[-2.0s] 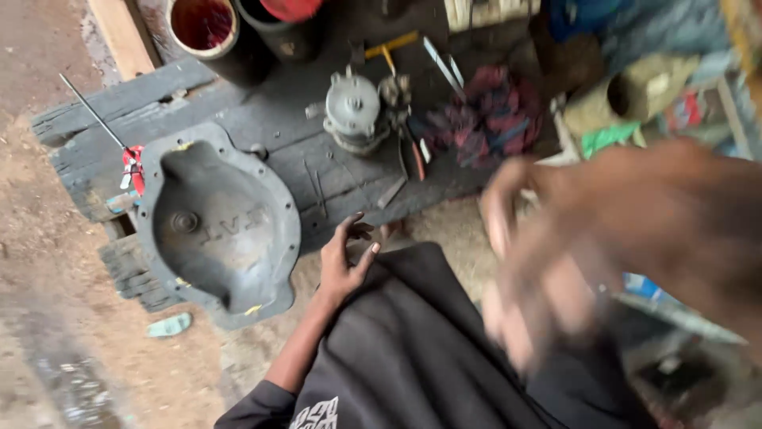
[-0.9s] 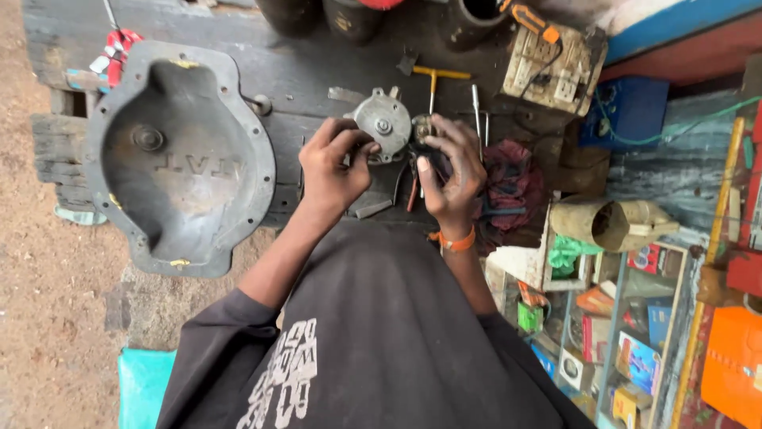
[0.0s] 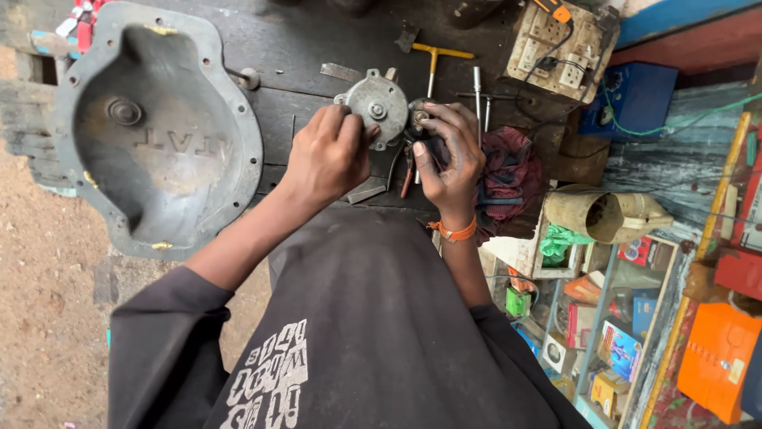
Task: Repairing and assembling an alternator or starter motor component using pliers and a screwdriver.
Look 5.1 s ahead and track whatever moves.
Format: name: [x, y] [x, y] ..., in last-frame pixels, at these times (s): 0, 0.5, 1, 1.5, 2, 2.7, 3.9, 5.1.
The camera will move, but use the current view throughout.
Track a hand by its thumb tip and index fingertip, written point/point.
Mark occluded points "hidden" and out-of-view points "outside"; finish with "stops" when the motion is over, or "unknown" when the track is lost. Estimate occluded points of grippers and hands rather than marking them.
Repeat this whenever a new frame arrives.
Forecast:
starter motor body with solenoid: [399, 119] [397, 118] [384, 123] [383, 127] [383, 128] [383, 128] [382, 107] [412, 100]
round gray motor end cover: [377, 111] [375, 113] [372, 122] [372, 126] [378, 128] [378, 128] [362, 98] [395, 94]
left hand: [370, 128]/[355, 133] [365, 142]/[360, 130] [370, 146]/[356, 144] [351, 157]/[357, 140] [297, 152]/[295, 147] [302, 146]/[290, 133] [368, 104]/[352, 83] [415, 141]/[384, 67]
right hand: [419, 143]/[423, 124] [423, 143]/[429, 123] [421, 147]/[426, 127] [422, 151]/[427, 129] [405, 212]/[401, 200] [350, 199]/[356, 193] [317, 171]/[318, 144] [414, 186]/[415, 184]

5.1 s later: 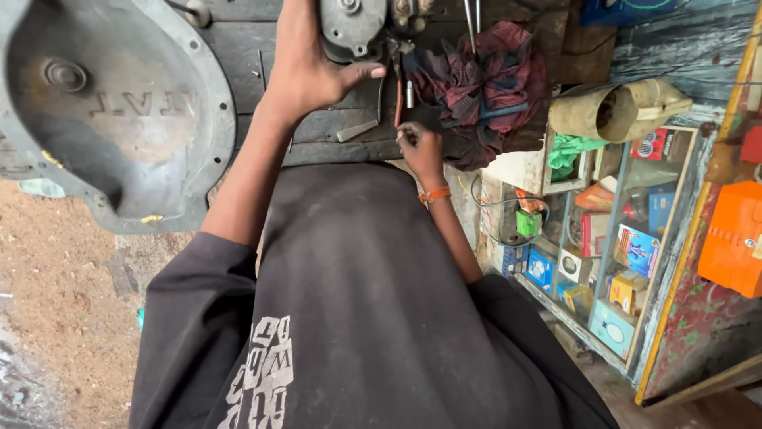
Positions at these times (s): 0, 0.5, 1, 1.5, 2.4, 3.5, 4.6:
starter motor body with solenoid: [375, 24] [373, 30] [370, 36] [378, 44] [374, 48] [373, 46] outside
round gray motor end cover: [351, 14] [352, 14] [343, 22] [353, 33] [350, 38] [348, 35] outside
red-handled pliers: [393, 89] [388, 70] [395, 98] hidden hidden hidden [592, 192]
left hand: [385, 70]/outside [379, 71]/outside [378, 86]/outside [385, 83]/outside [371, 73]/outside [374, 75]/outside outside
right hand: [399, 132]/[399, 129] [370, 107]/[391, 101] [395, 118]/[393, 120] [405, 190]/[414, 124] [401, 173]/[383, 108] [375, 230]/[341, 176] [434, 239]/[447, 185]

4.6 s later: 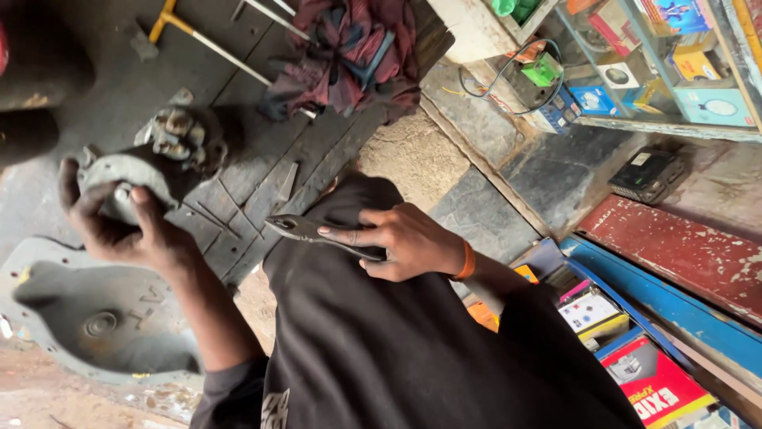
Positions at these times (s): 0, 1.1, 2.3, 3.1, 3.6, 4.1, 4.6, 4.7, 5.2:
starter motor body with solenoid: [161, 161] [155, 160] [133, 231] [131, 234] [141, 225] [136, 222] [140, 220] stops
round gray motor end cover: [124, 191] [149, 194] [119, 248] [116, 244] [124, 235] stops
red-handled pliers: [319, 232] hidden [246, 196] [148, 270] [103, 259] [163, 241] [186, 197] stops
left hand: [141, 190]/[115, 185] [149, 187]/[130, 198] [172, 235]/[35, 255] [172, 232]/[40, 257] [176, 228]/[65, 233] [184, 225]/[67, 225] [179, 221]/[55, 229] [176, 221]/[57, 226] [173, 218]/[60, 223]
right hand: [368, 263]/[323, 232] [399, 91]/[415, 50] [296, 215]/[226, 185] [178, 274]/[99, 254] [162, 279]/[62, 239] [182, 259]/[114, 215] [199, 218]/[145, 168] [202, 216]/[152, 165] [200, 220]/[151, 174]

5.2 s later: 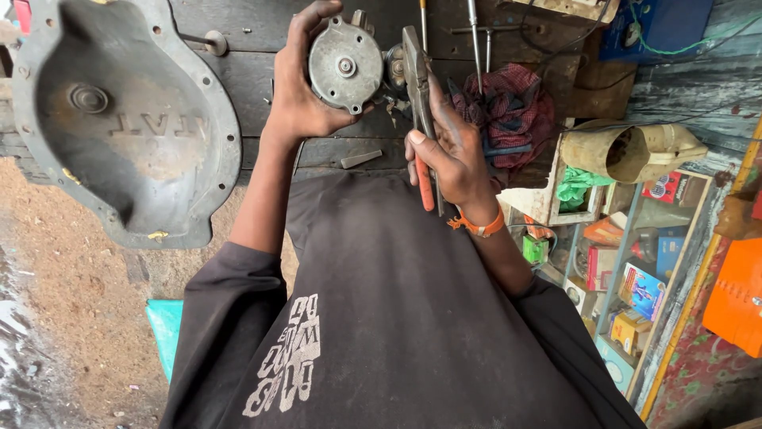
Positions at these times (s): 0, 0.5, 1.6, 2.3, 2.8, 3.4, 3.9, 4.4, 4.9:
round gray motor end cover: [345, 67] [342, 56] [338, 65] [343, 64] [342, 66] [339, 75] [333, 73] [337, 78] [298, 57]
red-handled pliers: [421, 113] [427, 116] [383, 132] [397, 159] [398, 176] [392, 127] [373, 142] [385, 166] [410, 185]
left hand: [373, 100]/[332, 7] [379, 88]/[317, 2] [342, 119]/[328, 20] [343, 126]/[334, 23] [342, 123]/[339, 23] [330, 124]/[322, 33] [329, 123]/[323, 28] [332, 126]/[332, 31] [319, 125]/[291, 15]
right hand: [414, 134]/[423, 70] [419, 137]/[429, 69] [424, 165]/[383, 119] [439, 182]/[394, 165] [437, 190]/[386, 176] [433, 152]/[391, 119] [414, 162]/[370, 128] [421, 178]/[378, 159] [454, 209]/[409, 181]

